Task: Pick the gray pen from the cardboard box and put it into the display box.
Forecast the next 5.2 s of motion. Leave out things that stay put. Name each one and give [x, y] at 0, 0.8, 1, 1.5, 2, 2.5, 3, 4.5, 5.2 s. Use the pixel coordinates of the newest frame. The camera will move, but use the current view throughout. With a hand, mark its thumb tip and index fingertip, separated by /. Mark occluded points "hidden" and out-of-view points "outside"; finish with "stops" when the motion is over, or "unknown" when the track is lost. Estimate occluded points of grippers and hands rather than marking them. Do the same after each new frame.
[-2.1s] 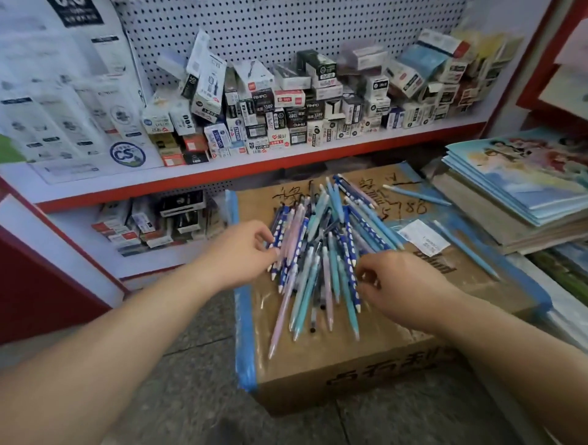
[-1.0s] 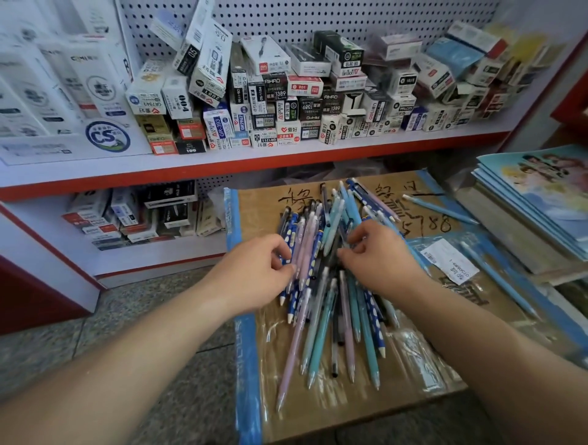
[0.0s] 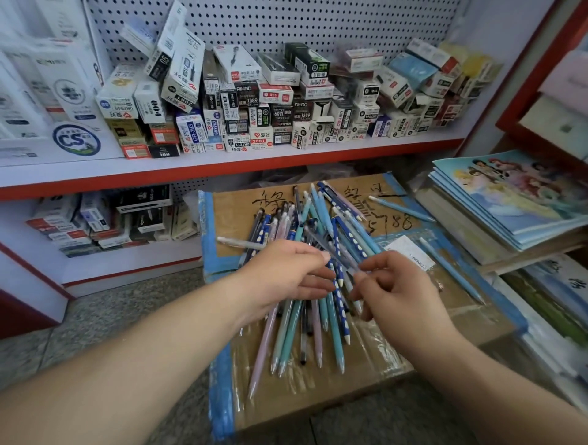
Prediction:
bunch of gray pens: [333, 254] [223, 257] [225, 259] [247, 247] [252, 252] [253, 252] [253, 250] [263, 251] [264, 252]
pale translucent pen: [253, 246] [191, 291] [175, 303] [134, 333] stops
left hand: [328, 256]/[332, 262] [230, 253]/[235, 259] [231, 252]/[236, 256] [250, 243]/[257, 247] [254, 242]/[266, 252] [256, 245]/[266, 254] [257, 244]/[268, 259] [267, 247]/[260, 242] [269, 249]/[261, 244]
right hand: [357, 270]/[359, 269] [301, 250]/[308, 254] [304, 250]/[313, 258] [324, 245]/[325, 246] [269, 269]/[271, 264] [293, 208]/[308, 214] [311, 216]/[308, 211] [297, 241]/[314, 234] [297, 235]/[314, 228]

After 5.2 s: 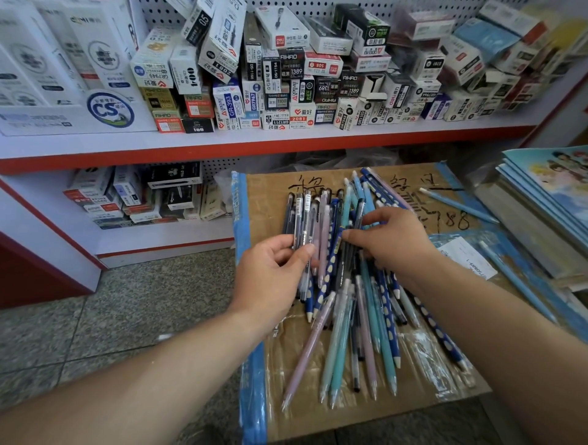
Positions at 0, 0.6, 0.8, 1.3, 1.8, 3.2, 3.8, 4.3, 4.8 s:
gray gel pen: [353, 240] [323, 243] [319, 244] hidden hidden hidden hidden hidden hidden
left hand: [310, 243]/[299, 235] [316, 247]/[300, 230] [318, 252]/[299, 231] [322, 254]/[302, 236] [321, 252]/[294, 230] [320, 262]/[323, 243] [322, 259]/[325, 246] [321, 257]/[325, 242] [321, 258]/[329, 239]
right hand: [340, 228]/[359, 221] [316, 228]/[329, 222] [311, 239]/[323, 231] [345, 243]/[359, 242] [334, 260]/[353, 233] [312, 231]/[321, 240] [316, 240]/[321, 239] [317, 245]/[323, 246] [320, 250]/[324, 251]

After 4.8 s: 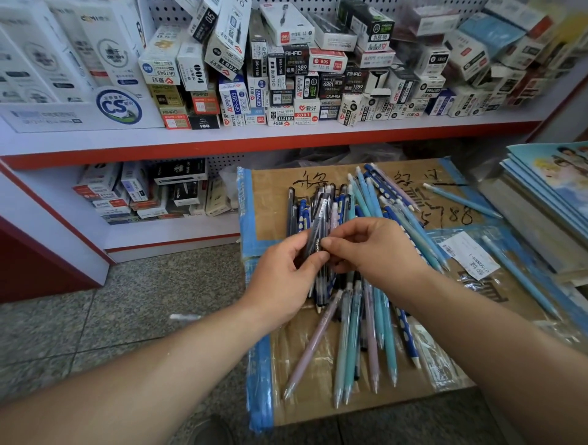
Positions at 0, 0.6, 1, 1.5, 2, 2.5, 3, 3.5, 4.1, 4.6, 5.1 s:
bunch of gray pens: [316, 240] [315, 244] [311, 241] [314, 234] [315, 239] [315, 233] [319, 232] [310, 230] [314, 230] stops
gray gel pen: hidden hidden hidden hidden hidden hidden hidden hidden hidden [349, 210] [322, 228]
left hand: [325, 250]/[333, 233] [322, 251]/[326, 229] [315, 251]/[321, 231] [322, 246]/[316, 220] [316, 251]/[325, 231] [330, 236]/[321, 216] [320, 237]/[326, 220] [313, 236]/[324, 221] [317, 239]/[328, 223] [317, 239]/[330, 226] [318, 238]/[331, 228]
right hand: [324, 243]/[329, 244] [336, 245]/[336, 246] [361, 262]/[360, 263] [379, 272]/[375, 275] [355, 246]/[353, 252] [349, 252]/[339, 241] [340, 257]/[346, 251] [347, 241]/[346, 236] [335, 250]/[360, 255] [349, 233]/[358, 249] [317, 256]/[316, 240]

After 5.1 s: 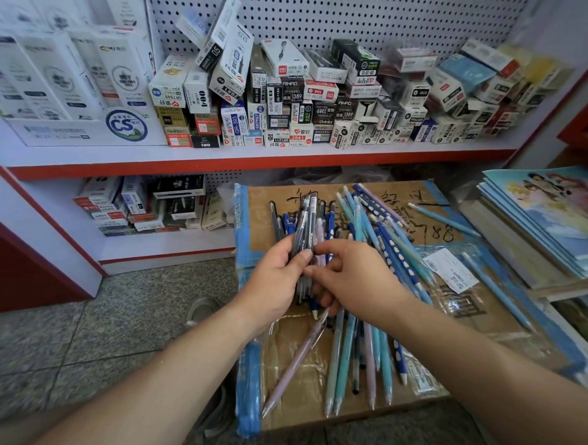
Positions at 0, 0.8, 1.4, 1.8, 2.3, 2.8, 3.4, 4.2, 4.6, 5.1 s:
gray gel pen: hidden hidden hidden hidden hidden hidden [338, 246] [316, 238] hidden hidden
left hand: [308, 250]/[321, 241] [308, 252]/[322, 238] [308, 254]/[322, 244] [310, 253]/[324, 242] [309, 253]/[322, 248] [309, 254]/[322, 246] [306, 254]/[317, 241] [312, 258]/[322, 242] [309, 257]/[322, 242] [303, 252]/[315, 252]
right hand: [306, 266]/[306, 251] [319, 253]/[318, 258] [334, 237]/[336, 225] [335, 242]/[341, 240] [334, 247]/[339, 239] [334, 252]/[345, 244] [337, 214]/[333, 200] [311, 228]/[321, 217] [324, 228]/[332, 226] [275, 351]/[285, 340]

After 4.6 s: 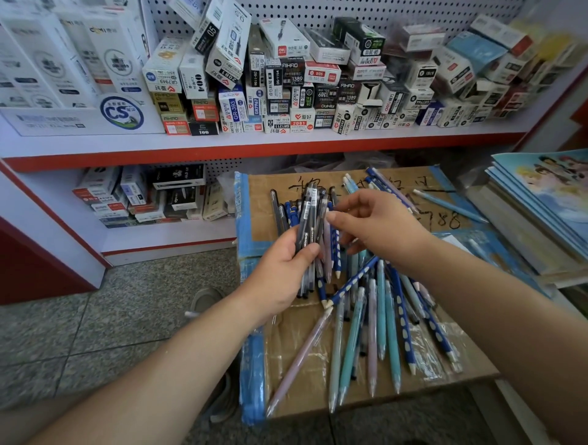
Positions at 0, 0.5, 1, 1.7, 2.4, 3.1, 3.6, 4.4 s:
bunch of gray pens: [308, 239] [299, 235] [297, 236] [299, 231] [324, 230] [560, 339] outside outside
pale translucent pen: hidden hidden [244, 331] [297, 319] [393, 263] hidden hidden hidden
left hand: [312, 245]/[325, 230] [305, 240]/[317, 240] [306, 239]/[315, 238] [305, 235]/[314, 222] [328, 235]/[340, 248] [584, 348]/outside outside outside
right hand: [327, 215]/[335, 213] [279, 340]/[288, 329] [257, 335]/[264, 328] [334, 321]/[335, 320] [422, 296]/[428, 288] [586, 300]/outside outside unknown

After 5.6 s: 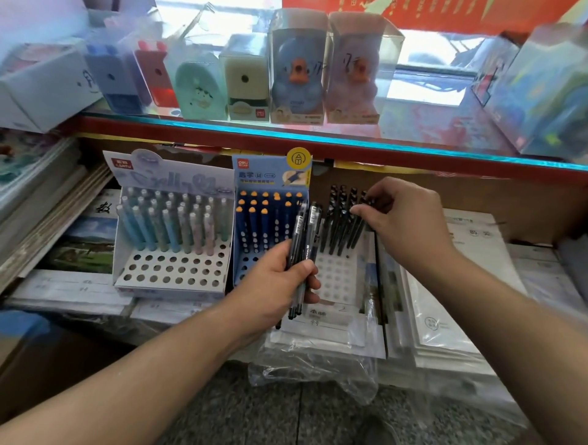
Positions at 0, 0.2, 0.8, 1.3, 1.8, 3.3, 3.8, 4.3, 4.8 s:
bunch of gray pens: [302, 260] [302, 260] [308, 260] [282, 258] [283, 259] [298, 259] [288, 251] [292, 256] [293, 256]
gray gel pen: [359, 225] [358, 224] [355, 230] [353, 236] hidden hidden hidden hidden hidden
gray gel pen: hidden hidden [319, 242] [350, 225] [327, 231] hidden [323, 237] stops
gray gel pen: hidden hidden hidden hidden hidden [320, 255] [354, 223] [340, 234] [340, 233]
left hand: [308, 263]/[318, 260] [307, 263]/[318, 261] [315, 266]/[331, 255] [289, 263]/[298, 256] [289, 262]/[299, 251] [307, 271]/[322, 250] [294, 266]/[307, 253] [296, 267]/[309, 252] [299, 269]/[311, 254]
right hand: [352, 202]/[365, 195] [355, 197]/[360, 195] [320, 218]/[332, 216] [360, 187]/[366, 176] [324, 204]/[331, 200] [332, 225]/[332, 221] [370, 188]/[370, 175] [349, 206]/[343, 192] [349, 206]/[344, 193]

